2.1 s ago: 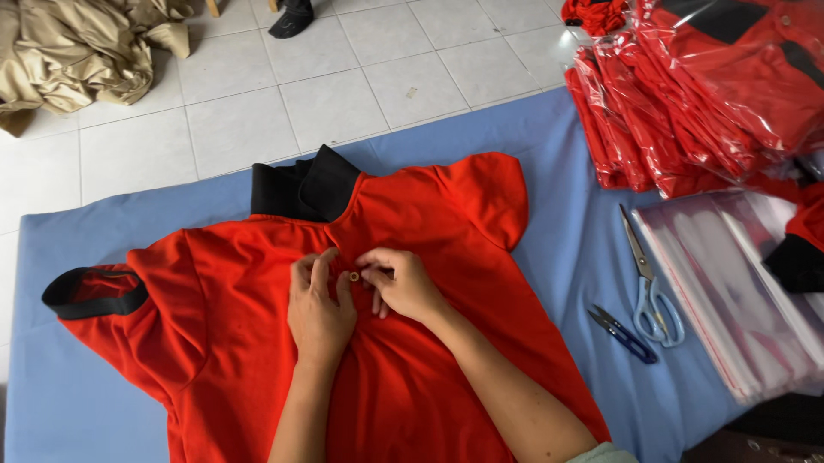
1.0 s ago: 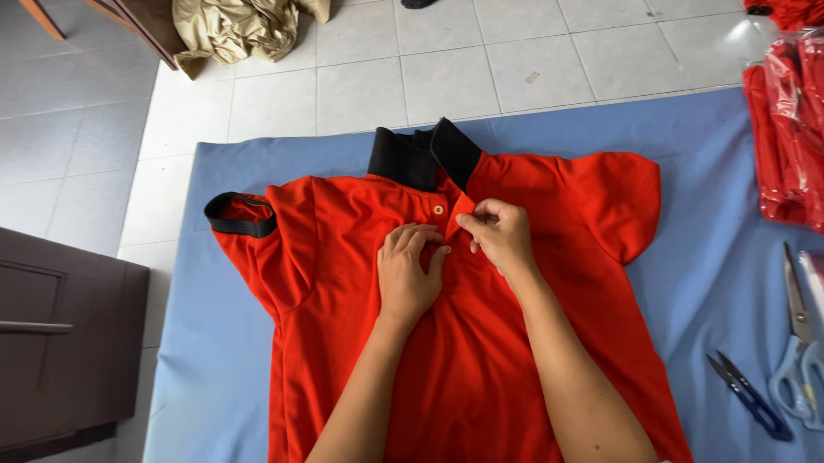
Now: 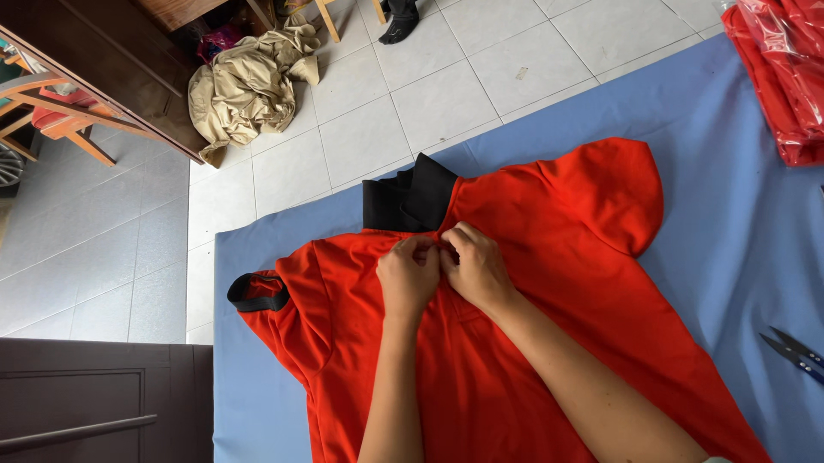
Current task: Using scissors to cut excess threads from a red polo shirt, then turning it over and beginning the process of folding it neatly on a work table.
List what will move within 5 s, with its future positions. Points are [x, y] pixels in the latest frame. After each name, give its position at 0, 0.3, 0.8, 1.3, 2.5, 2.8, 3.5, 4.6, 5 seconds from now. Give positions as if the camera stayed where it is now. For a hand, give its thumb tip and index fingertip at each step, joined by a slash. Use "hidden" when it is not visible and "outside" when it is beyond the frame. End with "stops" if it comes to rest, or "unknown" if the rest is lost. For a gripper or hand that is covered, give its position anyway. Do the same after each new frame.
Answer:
left hand: [437, 258]/[434, 254] [435, 260]/[436, 255] [431, 258]/[434, 253] [434, 254]/[436, 250] [425, 240]/[428, 240] [428, 240]/[430, 242] [430, 238]/[430, 234] [426, 238]/[430, 245] [418, 242]/[432, 252]

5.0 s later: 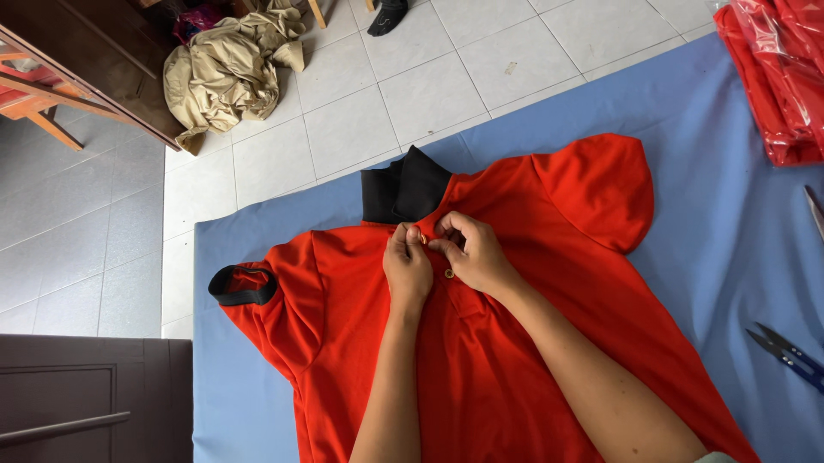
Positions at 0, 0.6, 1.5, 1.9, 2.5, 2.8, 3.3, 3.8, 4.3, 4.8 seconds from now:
red polo shirt with black collar: [463, 342] [463, 342] [465, 336] [467, 341] [463, 413] [451, 424] [428, 454] outside outside outside
left hand: [411, 234]/[426, 245] [420, 236]/[429, 244] [398, 246]/[378, 227] [368, 284]/[374, 264] [407, 321]/[403, 268] [383, 288]/[391, 308] [378, 294]/[394, 318] [393, 299]/[405, 267] [387, 314]/[415, 289] [368, 296]/[386, 268]
right hand: [432, 247]/[435, 245] [445, 231]/[443, 231] [453, 232]/[461, 209] [481, 196]/[493, 201] [450, 315]/[449, 325] [447, 289]/[432, 242] [439, 324]/[423, 308] [466, 285]/[486, 301] [438, 312]/[426, 334] [507, 264]/[495, 267]

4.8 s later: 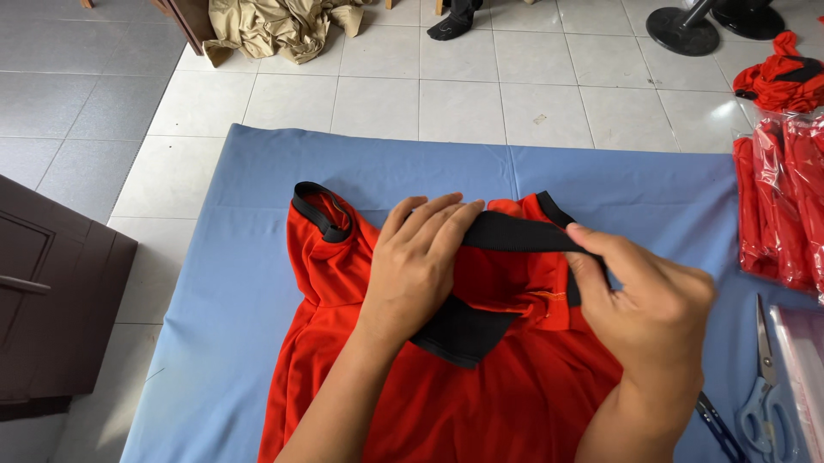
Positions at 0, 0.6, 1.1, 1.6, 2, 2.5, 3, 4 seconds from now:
red polo shirt with black collar: [457, 392] [460, 395] [459, 400] [464, 399] [476, 394] [497, 401] [487, 433] outside
left hand: [449, 229]/[479, 210] [459, 270]/[485, 202] [451, 264]/[472, 220] [472, 282]/[486, 222] [478, 276]/[458, 300] [465, 350]/[469, 360] [447, 354]/[440, 325] [480, 387]/[445, 407]
right hand: [581, 241]/[576, 238] [603, 240]/[567, 219] [547, 256]/[541, 206] [594, 232]/[568, 214] [658, 231]/[634, 193] [678, 236]/[657, 198] [665, 252]/[643, 214] [593, 263]/[575, 232]

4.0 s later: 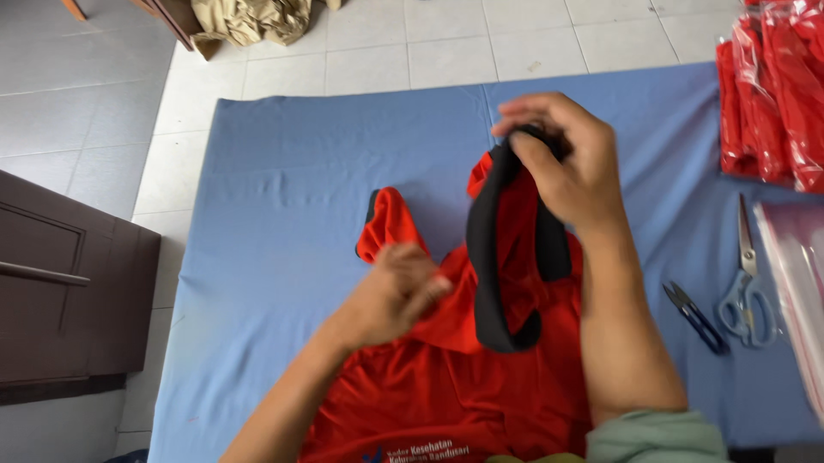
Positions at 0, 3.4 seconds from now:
right hand: [525, 152]/[505, 126] outside/[211, 454]

